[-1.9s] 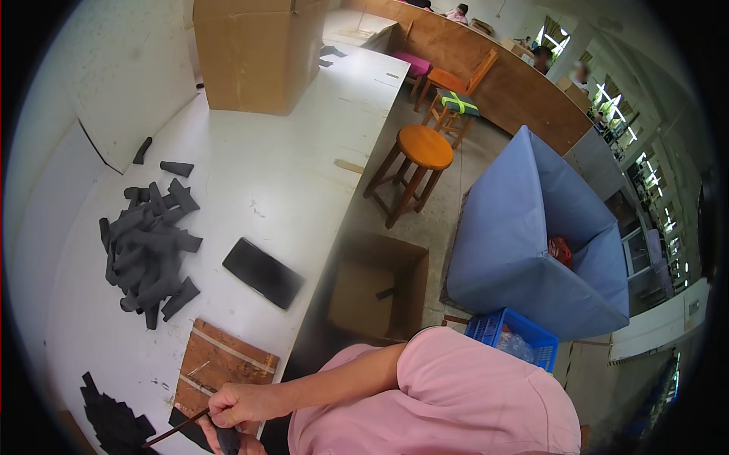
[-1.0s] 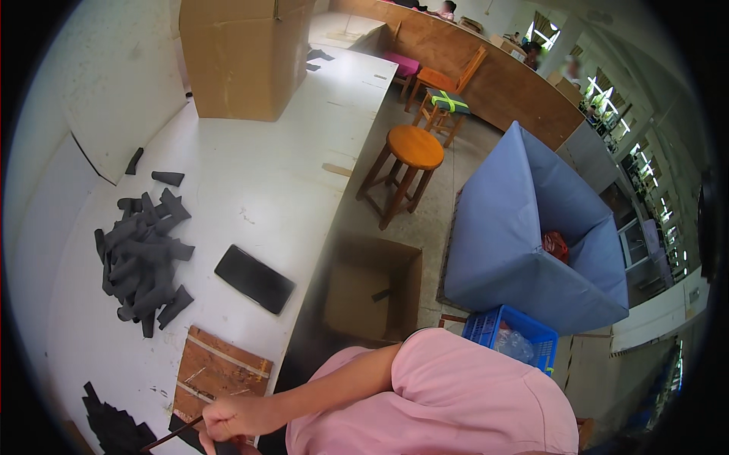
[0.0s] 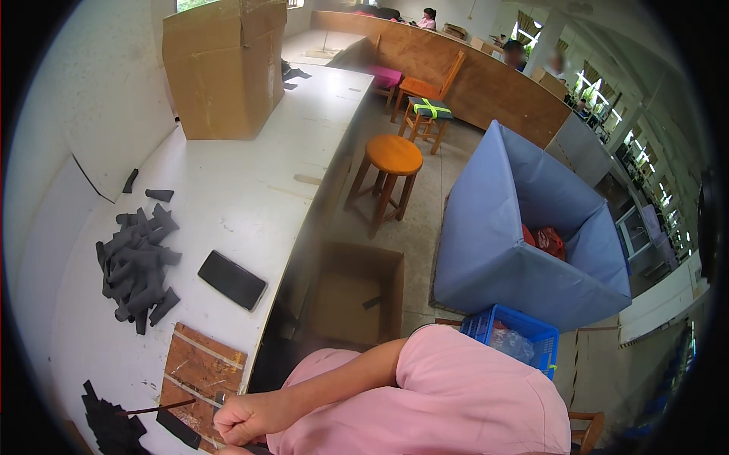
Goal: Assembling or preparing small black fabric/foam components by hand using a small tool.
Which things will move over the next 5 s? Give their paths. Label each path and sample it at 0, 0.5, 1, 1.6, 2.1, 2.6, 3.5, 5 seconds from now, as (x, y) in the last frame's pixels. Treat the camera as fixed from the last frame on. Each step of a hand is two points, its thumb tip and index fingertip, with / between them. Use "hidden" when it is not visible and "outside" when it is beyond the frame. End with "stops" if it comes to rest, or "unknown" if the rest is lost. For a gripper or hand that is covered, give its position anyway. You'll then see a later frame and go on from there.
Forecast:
black fabric sleeve: hidden hidden hidden hidden (132, 427) (152, 421) (145, 422) (157, 403)
left hand: outside outside/(251, 441) (230, 450)/(228, 431) (147, 431)/(146, 412) (116, 421)/(118, 406) (153, 433)/(158, 439) (134, 425)/(136, 423) (148, 407)/(136, 404)
right hand: (227, 445)/(243, 444) (239, 441)/(255, 441) (214, 431)/(230, 430) (157, 436)/(166, 431) (123, 410)/(135, 410) (146, 405)/(160, 410) (144, 412)/(148, 400) (170, 408)/(168, 399)

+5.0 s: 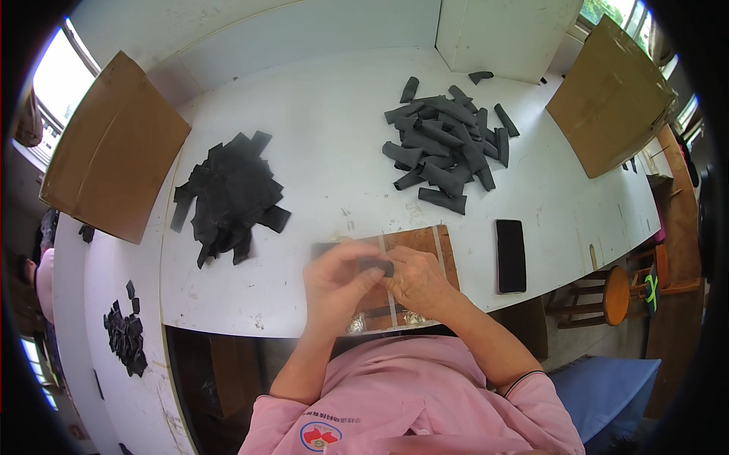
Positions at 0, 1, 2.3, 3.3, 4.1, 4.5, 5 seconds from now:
black fabric sleeve: (377, 267) (381, 267) (371, 262) (427, 143) stops
black fabric sleeve: (323, 250) (323, 250) (323, 250) (393, 315) (403, 279) (402, 262) (399, 277)
left hand: (384, 275)/(378, 260) (383, 271)/(379, 260) (322, 246)/(317, 235) (364, 309)/(369, 310) (364, 299)/(359, 299) (375, 281)/(369, 277) (362, 282)/(355, 275)
right hand: (376, 279)/(382, 270) (378, 281)/(379, 265) (389, 282)/(392, 268) (403, 312)/(407, 312) (376, 313)/(385, 294) (391, 282)/(395, 281) (375, 295)/(376, 303)

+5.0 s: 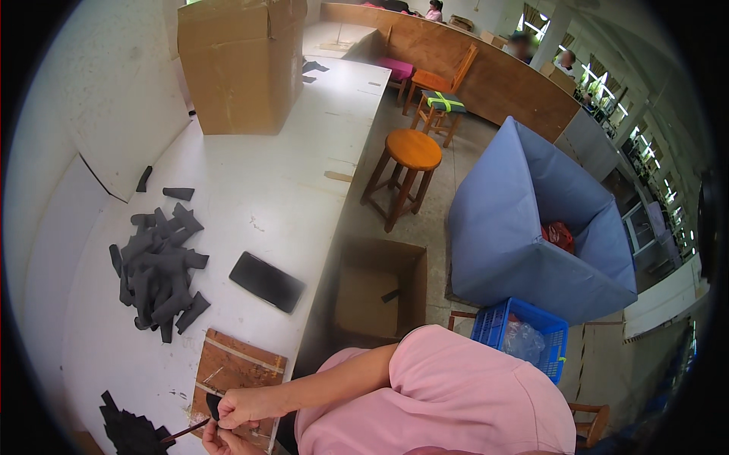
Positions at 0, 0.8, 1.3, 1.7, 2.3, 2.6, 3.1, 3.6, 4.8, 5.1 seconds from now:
black fabric sleeve: (214, 406) (232, 432) outside (177, 435) (169, 428) (169, 422) (172, 436) (188, 424) (177, 437) (184, 434)
left hand: (220, 424)/(211, 426) (224, 429)/(211, 425) outside (179, 430)/(171, 419) (169, 431)/(162, 424) (177, 429)/(163, 418) (179, 436)/(172, 437) (187, 431)/(171, 420) outside/(164, 448) (172, 449)/(170, 440)
right hand: (225, 428)/(235, 429) (222, 424)/(227, 419) (234, 445)/(245, 445) (174, 412)/(189, 415) (166, 411)/(182, 415) (161, 409)/(177, 413) (167, 414)/(184, 417) (193, 401)/(200, 402) (203, 421)/(204, 405) (212, 422)/(217, 407)

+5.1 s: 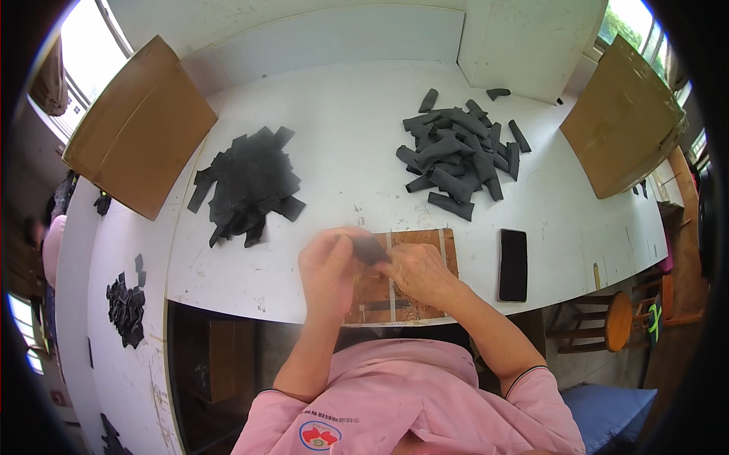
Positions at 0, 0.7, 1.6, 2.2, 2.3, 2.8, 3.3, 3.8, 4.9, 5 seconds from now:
black fabric sleeve: (368, 249) (488, 102) (471, 106) hidden hidden hidden hidden hidden hidden hidden
black fabric sleeve: hidden hidden (294, 211) (307, 212) (299, 216) (321, 290) (393, 307) (403, 326) (415, 270) (416, 271)
stack of flat black fabric pieces: hidden (270, 180) (338, 203) (354, 241) stops
left hand: (347, 242)/(357, 237) (301, 190)/(288, 186) (329, 219)/(332, 210) (309, 210)/(284, 208) (299, 209)/(284, 209) (320, 276)/(309, 264) (349, 265)/(363, 255) (372, 295)/(377, 286) (382, 284)/(377, 276) (381, 285)/(377, 276)
right hand: (376, 268)/(393, 267) (419, 225)/(424, 228) (420, 229)/(426, 234) (420, 227)/(426, 232) (414, 228)/(421, 233) (401, 279)/(408, 281) (408, 299)/(414, 296) (403, 319)/(407, 313) (395, 302)/(404, 301) (399, 298)/(406, 300)

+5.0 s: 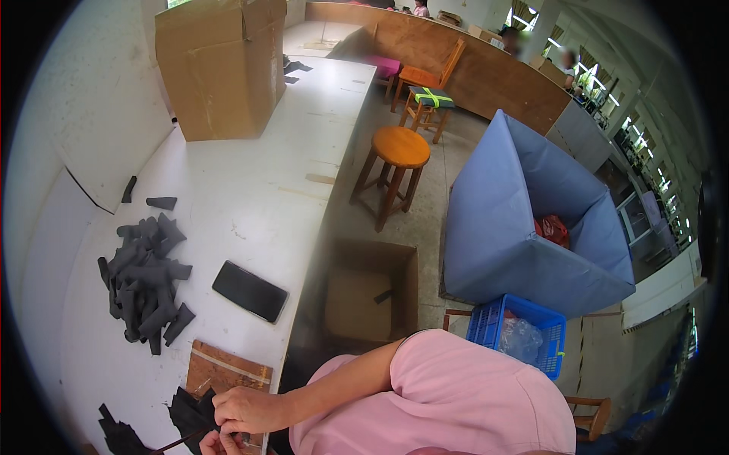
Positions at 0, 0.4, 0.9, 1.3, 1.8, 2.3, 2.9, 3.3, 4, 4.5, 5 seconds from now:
black fabric sleeve: (208, 407) (217, 416) (227, 427) (239, 447) (220, 438) outside outside (175, 426) (181, 431) (182, 437) (170, 438)
left hand: (220, 433)/(214, 431) (218, 425)/(211, 425) (218, 426)/(210, 422) outside/(223, 438) (232, 436)/(219, 430) outside outside (173, 438)/(163, 425) (179, 448)/(161, 437) (180, 453)/(167, 437) (172, 447)/(167, 444)
right hand: (227, 434)/(233, 426) (235, 426)/(236, 420) (228, 427)/(233, 428) (229, 435)/(238, 438) (225, 430)/(220, 425) (230, 441)/(230, 439) outside/(181, 449) (161, 422)/(177, 423) (162, 431)/(177, 431) (171, 430)/(184, 430) (179, 441)/(172, 425)

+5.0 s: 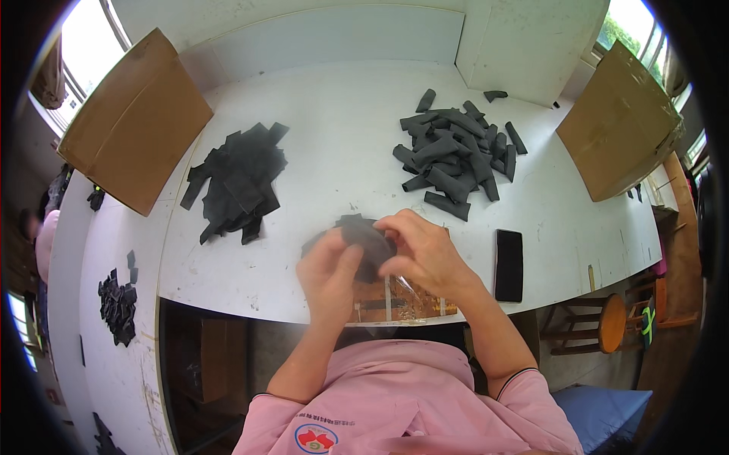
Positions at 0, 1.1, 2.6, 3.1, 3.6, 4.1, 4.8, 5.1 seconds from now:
black fabric sleeve: (367, 239) (385, 250) (455, 168) (455, 168) (455, 168) (455, 168) hidden hidden
black fabric sleeve: hidden hidden hidden (344, 254) (392, 307) (405, 308) (381, 297) (378, 285)
left hand: (364, 247)/(364, 240) (383, 250)/(383, 238) (330, 239)/(322, 224) (331, 252)/(333, 247) (374, 306)/(369, 294) (375, 306)/(377, 303) (364, 306)/(363, 301) (370, 295)/(368, 291)
right hand: (377, 255)/(388, 240) (382, 263)/(386, 254) (420, 274)/(413, 281) outside/(469, 452) (383, 317)/(393, 307) (409, 311)/(414, 308) (381, 326)/(390, 303) (380, 308)/(389, 307)

